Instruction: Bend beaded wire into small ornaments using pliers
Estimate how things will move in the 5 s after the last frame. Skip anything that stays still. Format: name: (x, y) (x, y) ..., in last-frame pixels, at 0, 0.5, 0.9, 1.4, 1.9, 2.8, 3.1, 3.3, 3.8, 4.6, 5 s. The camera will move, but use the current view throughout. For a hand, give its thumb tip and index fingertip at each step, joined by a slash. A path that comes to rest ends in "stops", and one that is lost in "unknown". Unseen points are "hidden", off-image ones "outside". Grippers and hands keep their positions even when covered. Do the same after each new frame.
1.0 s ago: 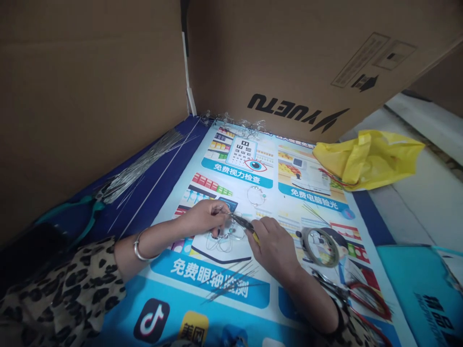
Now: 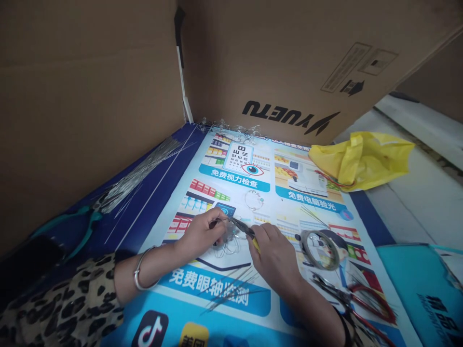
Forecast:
looped silver wire ornament: (226, 237) (226, 234) (223, 231) (221, 230) (220, 229) (224, 235) (223, 232) (222, 232) (222, 234) (222, 237) (223, 239)

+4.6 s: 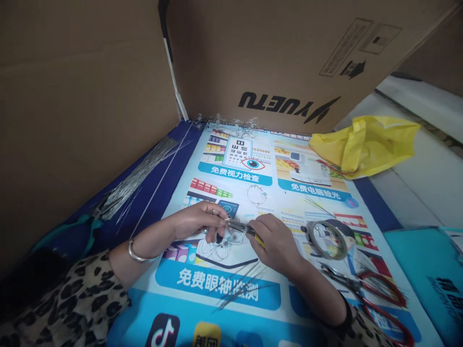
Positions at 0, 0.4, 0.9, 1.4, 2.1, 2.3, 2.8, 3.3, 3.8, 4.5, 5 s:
yellow-handled pliers: (252, 231) (251, 234) (254, 233) (258, 220) (257, 216) (257, 216) (258, 216) (257, 214) (258, 219) stops
looped silver wire ornament: (227, 235) (228, 237) (230, 234) (224, 225) (230, 226) (226, 231) (226, 232) (224, 234) (222, 232) (225, 232) (224, 228)
left hand: (227, 224)/(228, 225) (225, 229)/(228, 229) (228, 219)/(230, 221) (218, 200)/(221, 194) (235, 237)/(239, 212) (226, 217)/(232, 203) (235, 235)/(240, 209) (204, 207)/(214, 202) (207, 210)/(216, 206) (217, 215)/(221, 211) (215, 215)/(223, 204)
right hand: (250, 236)/(248, 230) (251, 238)/(252, 237) (249, 236)/(254, 236) (256, 223)/(257, 219) (254, 220)/(255, 214) (254, 221)/(255, 214) (254, 220)/(256, 211) (253, 220)/(254, 208) (252, 224)/(254, 212) (248, 224)/(250, 217) (251, 223)/(252, 217)

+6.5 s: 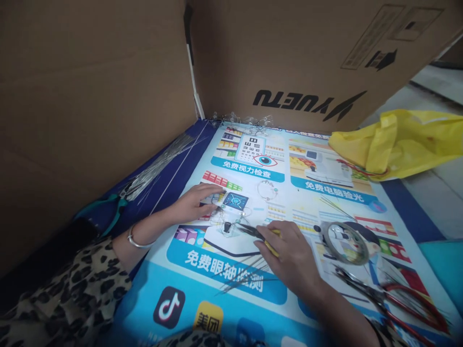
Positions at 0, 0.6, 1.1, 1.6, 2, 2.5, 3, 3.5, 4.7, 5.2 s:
yellow-handled pliers: (262, 236) (262, 237) (262, 236) (266, 224) (264, 212) (259, 203) (257, 203) (256, 201) (244, 199) (247, 197)
left hand: (217, 207)/(226, 192) (218, 219)/(226, 192) (215, 215)/(225, 197) (216, 216)/(230, 200) (215, 216)/(229, 196) (213, 210)/(215, 211) (212, 233)/(222, 228) (206, 220)/(212, 219) (209, 225)/(222, 221) (208, 222)/(219, 218)
right hand: (261, 241)/(258, 228) (261, 242)/(257, 230) (261, 242)/(257, 229) (264, 228)/(261, 217) (263, 217)/(262, 207) (257, 208)/(256, 198) (258, 206)/(253, 200) (253, 205)/(250, 195) (244, 202)/(240, 195) (243, 202)/(241, 193)

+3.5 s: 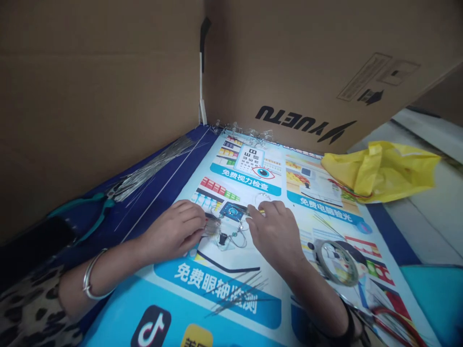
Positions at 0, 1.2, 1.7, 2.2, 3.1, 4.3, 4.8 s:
yellow-handled pliers: (255, 214) (243, 210) (247, 209) (243, 213) (251, 213) (263, 254) (265, 257)
looped silver wire ornament: (229, 231) (226, 230) (227, 230) (226, 232) (228, 231) (239, 234) (238, 232)
left hand: (202, 230)/(208, 229) (205, 236)/(218, 232) (204, 232)/(216, 229) (205, 232)/(215, 228) (204, 231)/(213, 228) (220, 256)/(233, 247) (221, 257)/(231, 253)
right hand: (251, 217)/(249, 207) (242, 214)/(238, 206) (242, 214)/(240, 204) (242, 217)/(237, 208) (249, 215)/(248, 206) (266, 262)/(261, 248) (270, 267)/(262, 249)

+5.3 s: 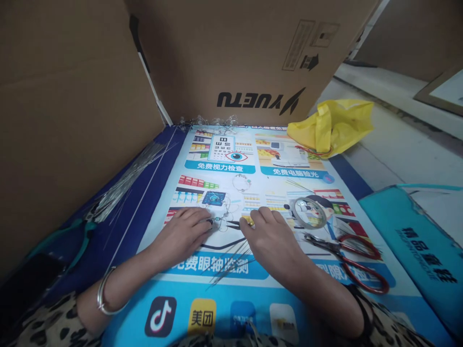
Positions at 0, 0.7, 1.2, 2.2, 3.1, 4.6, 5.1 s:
yellow-handled pliers: (247, 225) (267, 243) (267, 241) (264, 238) (267, 236) stops
looped silver wire ornament: (218, 214) (220, 208) (215, 195) (217, 176) stops
left hand: (208, 235)/(214, 230) (219, 226)/(229, 204) (217, 206)/(223, 191) (226, 175)/(226, 164) (199, 153)/(202, 156) (235, 247)/(240, 242) (230, 249)/(237, 248)
right hand: (253, 231)/(244, 222) (266, 246)/(260, 234) (264, 244)/(259, 233) (261, 244)/(256, 231) (263, 242)/(258, 231) (268, 238)/(265, 226) (266, 239)/(263, 228)

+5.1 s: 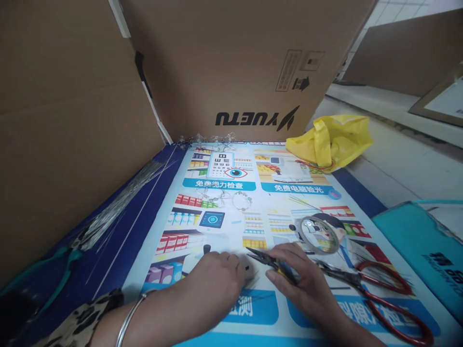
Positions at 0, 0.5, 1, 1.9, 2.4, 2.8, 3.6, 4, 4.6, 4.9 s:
yellow-handled pliers: (274, 262) (272, 255) (264, 250) (259, 246) (255, 242) (261, 246) (274, 255) stops
short thin wire piece: hidden (240, 251) (244, 244) (239, 236) (244, 237) (239, 231) (247, 215) stops
left hand: (230, 283)/(238, 281) (236, 255)/(234, 255) (236, 248)/(242, 251) (229, 235)/(227, 243) (230, 243)/(234, 245) (228, 236)/(231, 238) (240, 221)/(239, 225) (236, 217)/(241, 220) (243, 215)/(241, 218) (242, 215)/(241, 218)
right hand: (271, 271)/(267, 255) (270, 263)/(266, 245) (253, 255)/(244, 246) (255, 252)/(251, 257) (259, 244)/(254, 245) (248, 237)/(247, 243) (256, 221)/(252, 225) (254, 216)/(246, 216) (247, 216)/(246, 214) (245, 216)/(248, 215)

